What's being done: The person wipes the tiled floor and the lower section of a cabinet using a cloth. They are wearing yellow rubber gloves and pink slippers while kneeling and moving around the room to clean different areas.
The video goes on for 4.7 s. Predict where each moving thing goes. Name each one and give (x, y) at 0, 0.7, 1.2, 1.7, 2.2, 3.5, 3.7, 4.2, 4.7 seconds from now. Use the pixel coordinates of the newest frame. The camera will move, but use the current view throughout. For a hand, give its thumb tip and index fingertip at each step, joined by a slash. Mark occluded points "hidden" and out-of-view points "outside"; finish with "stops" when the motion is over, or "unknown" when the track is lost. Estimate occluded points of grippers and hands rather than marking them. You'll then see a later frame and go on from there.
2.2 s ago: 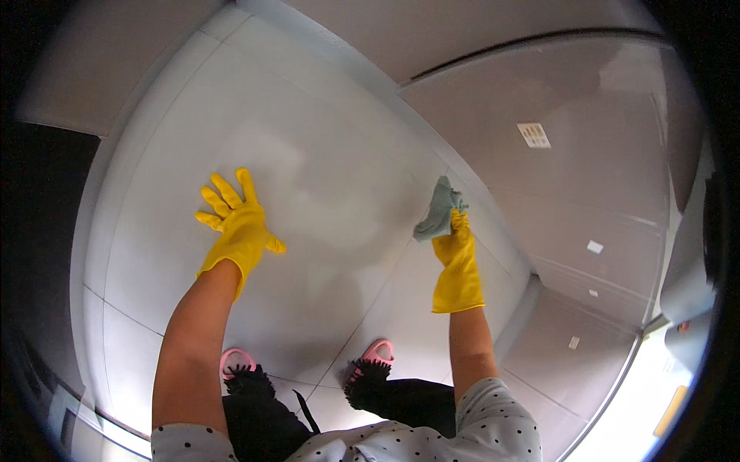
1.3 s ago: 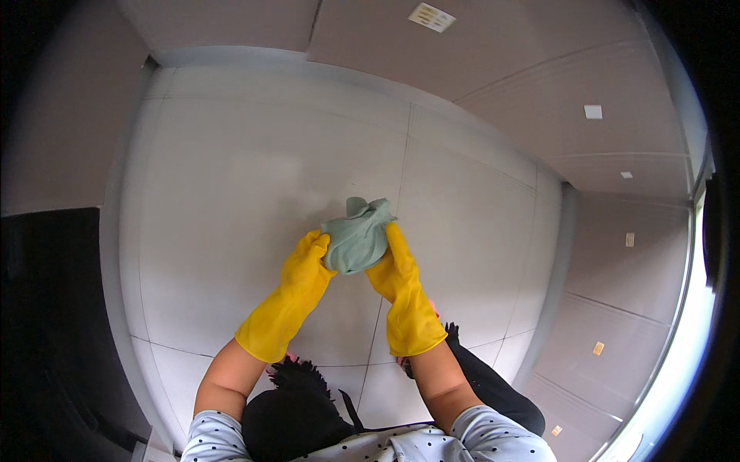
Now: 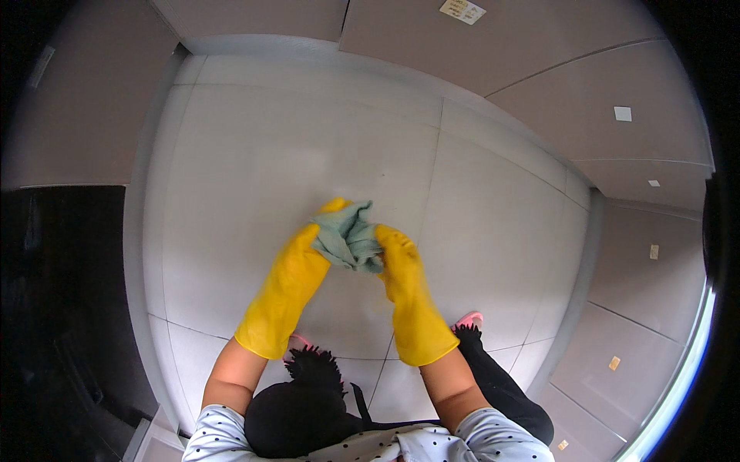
green cleaning cloth: (348, 238) (340, 226) (365, 220) (293, 288) (297, 264) (290, 208) (280, 205) (253, 263) (444, 182)
left hand: (319, 230)/(340, 205) (262, 183)/(296, 178) (348, 266)/(335, 224) (272, 296)/(285, 279) (262, 303)/(272, 253) (243, 274)/(233, 260) (229, 271)/(212, 257) (223, 279)/(208, 267) (224, 260)/(211, 245)
right hand: (381, 228)/(370, 225) (415, 187)/(398, 192) (382, 195)/(370, 193) (341, 293)/(337, 295) (345, 251)/(322, 237) (302, 219)/(301, 200) (293, 216)/(282, 195) (258, 280)/(249, 272) (441, 191)/(444, 180)

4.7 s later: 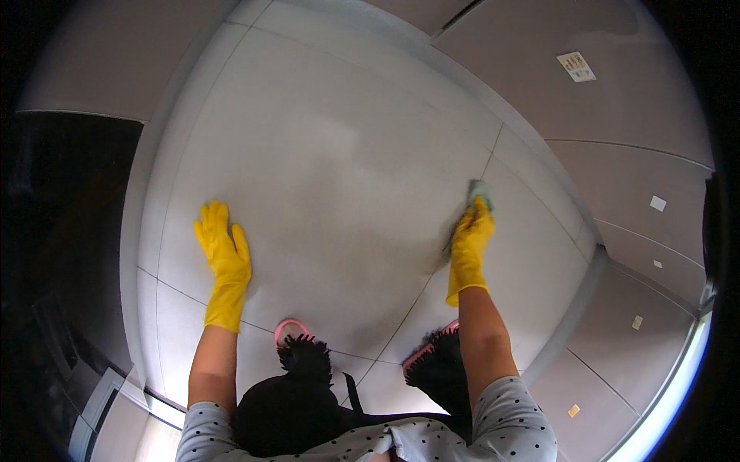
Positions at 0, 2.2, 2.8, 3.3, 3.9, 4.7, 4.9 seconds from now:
green cleaning cloth: (475, 201) (439, 198) (357, 249) (404, 200) (411, 173) (425, 100) (525, 194)
left hand: (234, 228)/(224, 209) (239, 232)/(235, 211) (238, 226)/(231, 204) (351, 244)/(330, 177) (371, 253)/(332, 182) unknown
right hand: (470, 209)/(475, 199) (433, 204)/(431, 202) (369, 271)/(366, 254) (388, 209)/(392, 197) (403, 189)/(406, 180) (413, 108)/(415, 103) (519, 177)/(522, 171)

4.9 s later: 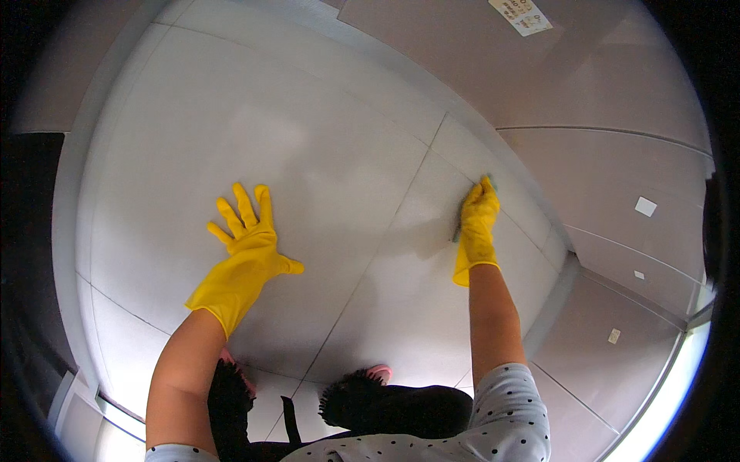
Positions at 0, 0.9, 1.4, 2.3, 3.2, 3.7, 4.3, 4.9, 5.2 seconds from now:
green cleaning cloth: (481, 196) (499, 212) (456, 171) (458, 176) (424, 199) (485, 242) (443, 230) (456, 279) (463, 283)
right hand: (474, 178)/(478, 171) (504, 180)/(507, 169) (455, 134)/(461, 124) (460, 145)/(465, 133) (433, 164)/(441, 145) (492, 221)/(499, 216) (434, 234)/(440, 221) (481, 260)/(477, 252) (491, 277)/(480, 264)

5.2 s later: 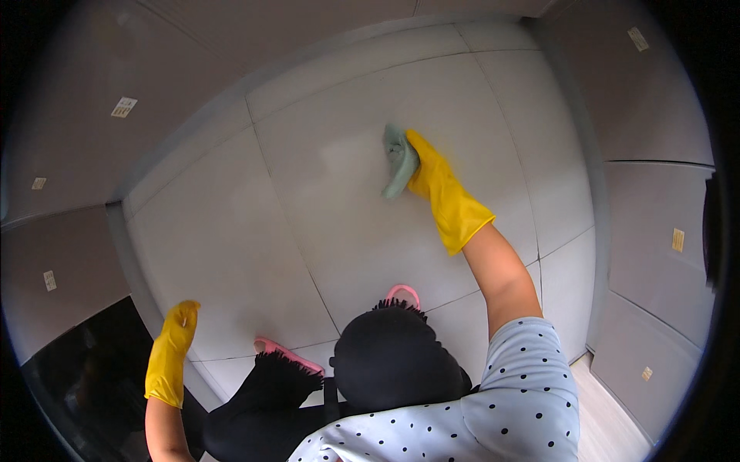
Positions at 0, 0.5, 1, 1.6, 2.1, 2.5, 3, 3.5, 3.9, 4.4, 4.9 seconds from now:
green cleaning cloth: (399, 161) (386, 153) (362, 140) (465, 145) (309, 109) (455, 90) (507, 311) (407, 132) (499, 299) (424, 190) (505, 280)
left hand: (194, 311)/(195, 306) (210, 270)/(210, 256) (250, 165)/(244, 144) (307, 144)/(274, 106) (300, 170)/(275, 114) (300, 169)/(268, 112) (297, 162)/(268, 107) (290, 154)/(266, 102) (289, 154)/(263, 103) stops
right hand: (411, 130)/(401, 130) (385, 163)/(387, 136) (367, 162)/(359, 150) (467, 162)/(467, 140) (289, 115)/(282, 103) (458, 105)/(459, 87) (499, 312)/(514, 307) (401, 139)/(405, 125) (497, 300)/(504, 300) (431, 211)/(434, 199) (496, 281)/(509, 273)

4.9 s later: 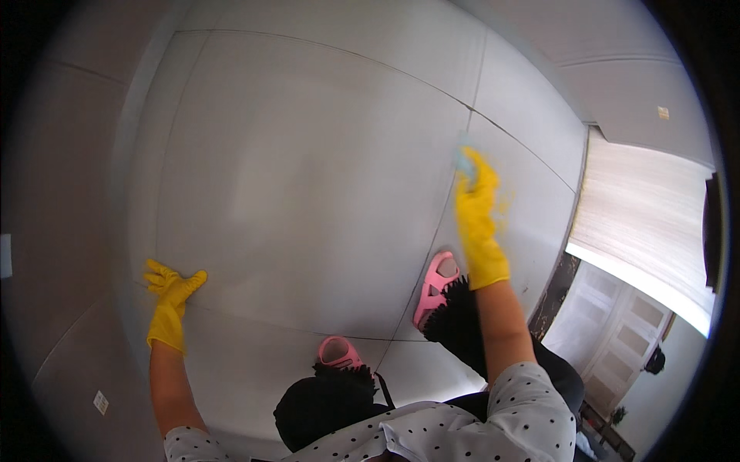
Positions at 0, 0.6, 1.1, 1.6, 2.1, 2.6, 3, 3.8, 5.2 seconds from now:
green cleaning cloth: (466, 165) (454, 133) (532, 183) (342, 147) (304, 135) (209, 131) (312, 150) (213, 158) (171, 77)
right hand: (459, 173)/(463, 156) (460, 143)/(462, 129) (536, 171)/(534, 162) (360, 127)/(345, 131) (314, 143)/(300, 130) (227, 136)/(212, 134) (332, 152)/(319, 143) (237, 167)/(221, 154) (167, 98)/(167, 95)

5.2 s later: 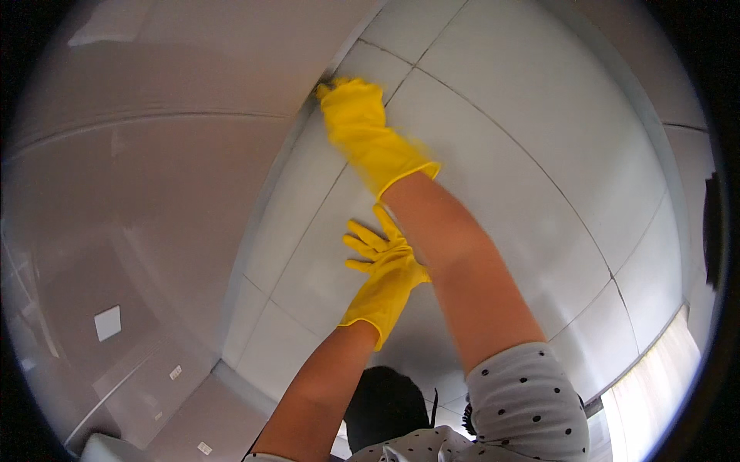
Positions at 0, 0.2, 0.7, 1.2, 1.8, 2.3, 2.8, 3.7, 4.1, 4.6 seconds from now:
green cleaning cloth: (327, 85) (284, 176) (285, 171) (338, 129) (308, 132) (329, 93) (327, 93) (342, 64) (360, 23) outside
left hand: (423, 257)/(369, 214) (423, 259)/(369, 215) (420, 258)/(363, 218) (421, 250)/(364, 214) (412, 249)/(361, 218) (381, 262)/(362, 216) (390, 246)/(373, 207) (434, 266)/(363, 216) (423, 269)/(361, 222) (431, 265)/(358, 217)
right hand: (319, 113)/(318, 105) (284, 178)/(292, 172) (279, 179)/(284, 173) (332, 127)/(335, 110) (297, 154)/(301, 151) (317, 117)/(317, 111) (329, 107)/(330, 100) (348, 61)/(352, 54) (365, 32)/(368, 32) (389, 13)/(385, 2)

